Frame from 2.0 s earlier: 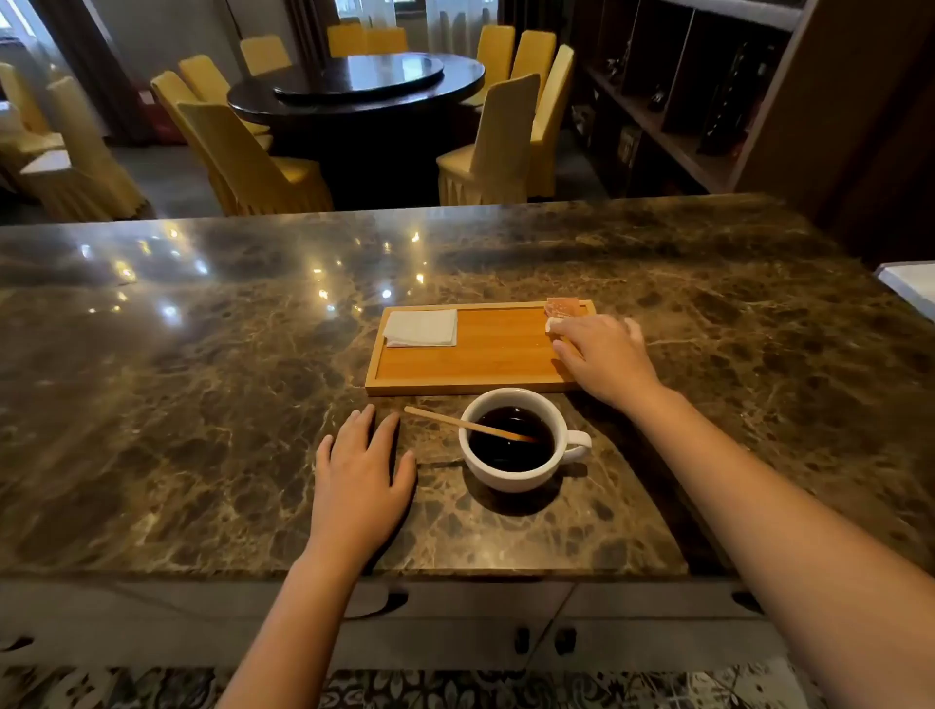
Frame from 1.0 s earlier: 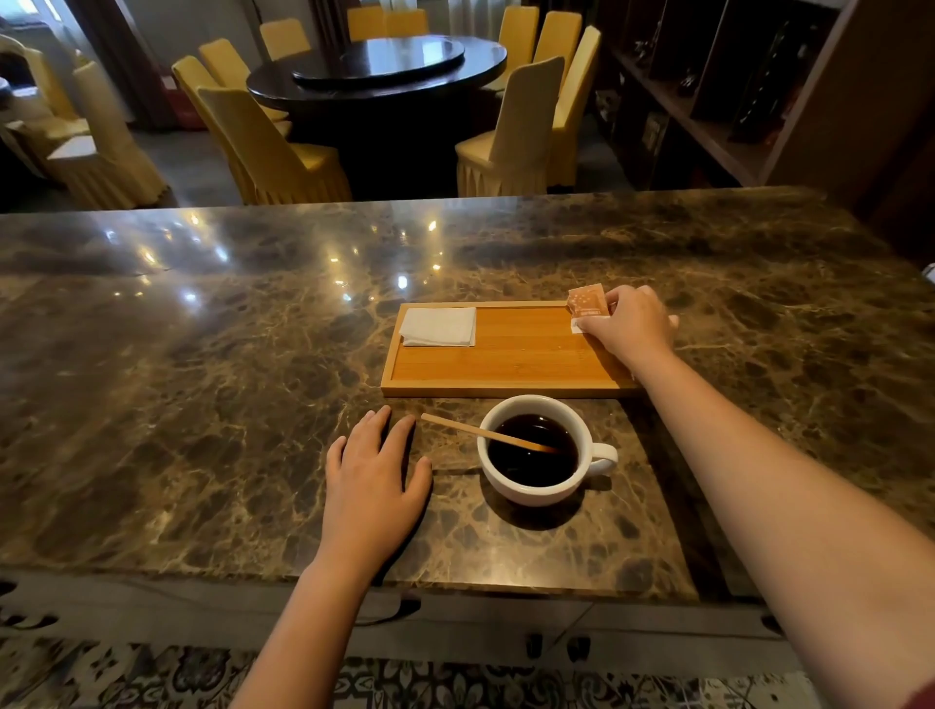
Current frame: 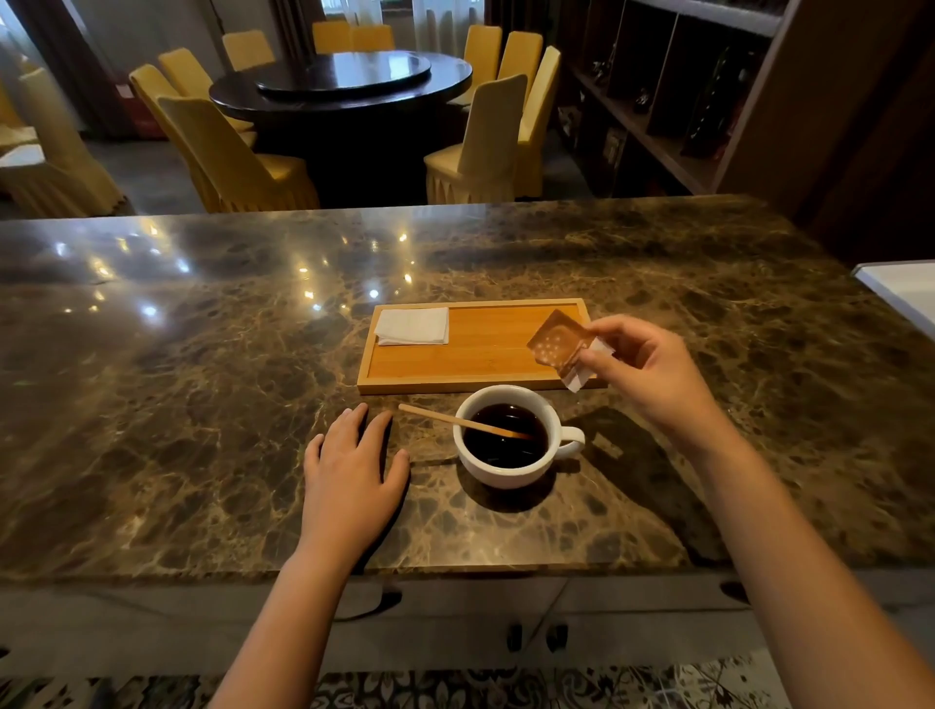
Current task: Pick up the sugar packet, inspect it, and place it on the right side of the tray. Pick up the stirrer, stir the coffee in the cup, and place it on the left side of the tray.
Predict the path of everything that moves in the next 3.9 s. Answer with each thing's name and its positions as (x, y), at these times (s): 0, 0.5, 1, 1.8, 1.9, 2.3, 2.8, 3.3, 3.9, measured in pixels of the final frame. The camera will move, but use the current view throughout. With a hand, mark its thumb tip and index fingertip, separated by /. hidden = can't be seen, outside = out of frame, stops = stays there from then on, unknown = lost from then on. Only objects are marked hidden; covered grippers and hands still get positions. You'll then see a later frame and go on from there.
orange and white sugar packet: (567, 349) (543, 376) (585, 317) (567, 315) (566, 315) (555, 322) stops
wooden stirrer: (463, 422) (463, 422) (463, 422) (463, 422) (463, 422) (463, 422) (463, 422) (463, 422) (540, 377)
right hand: (576, 352)/(571, 334) (559, 371)/(541, 350) (593, 330)/(586, 322) (586, 311)/(585, 310) (582, 311)/(585, 306) (554, 338)/(544, 314) (544, 333)/(537, 306) (409, 411)/(415, 383) (542, 351)/(533, 347)

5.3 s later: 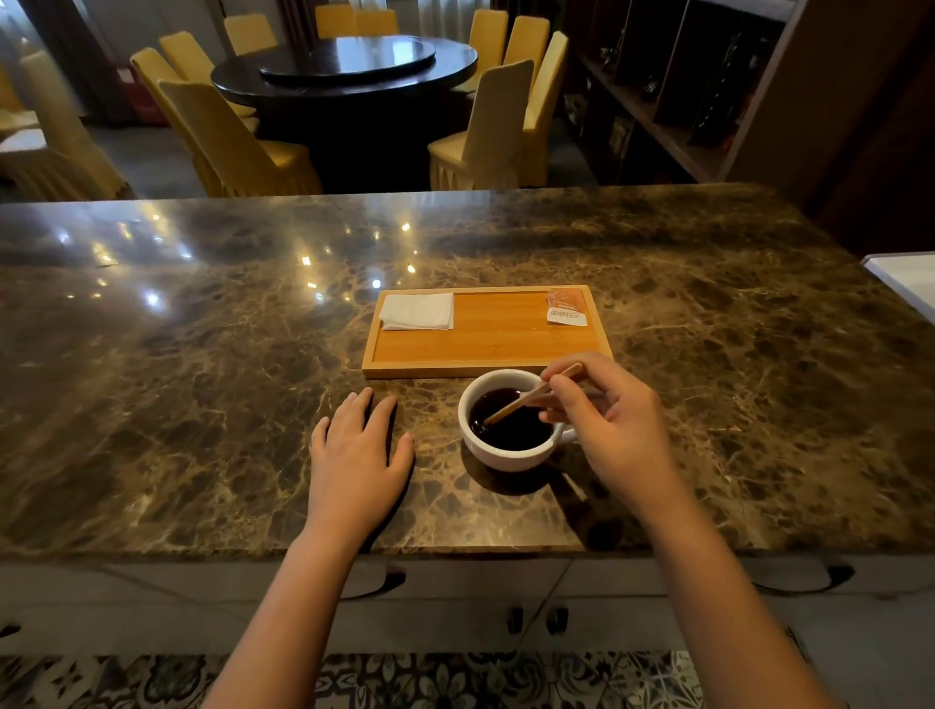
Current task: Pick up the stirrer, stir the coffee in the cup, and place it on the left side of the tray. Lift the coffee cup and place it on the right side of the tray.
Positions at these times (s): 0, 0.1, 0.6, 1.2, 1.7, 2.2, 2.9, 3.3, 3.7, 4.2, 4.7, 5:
wooden stirrer: (532, 395) (538, 387) (571, 414) (575, 398) (545, 385) (583, 387) (502, 285) (426, 324) (413, 333) stops
right hand: (554, 377)/(539, 380) (554, 375)/(541, 375) (581, 394)/(568, 401) (589, 386)/(577, 393) (563, 374)/(547, 374) (610, 352)/(593, 341) (525, 274)/(513, 258) (440, 326)/(418, 307) (416, 354)/(413, 342) (467, 347)/(454, 322) (578, 414)/(561, 402) (563, 417)/(558, 433)

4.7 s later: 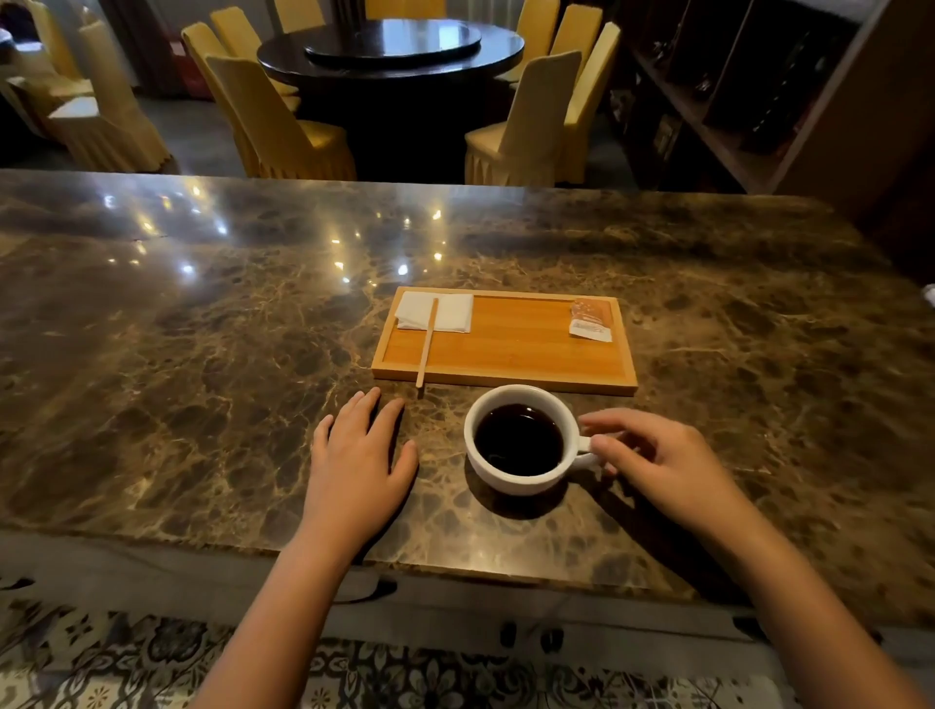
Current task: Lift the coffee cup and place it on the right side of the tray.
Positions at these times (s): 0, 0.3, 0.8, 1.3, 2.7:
white coffee cup: (522, 440) (519, 439) (518, 420) (519, 332) (520, 308)
right hand: (591, 440)/(574, 425) (574, 442)/(568, 459) (577, 409)/(572, 438) (574, 327)/(564, 349) (569, 296)/(566, 304)

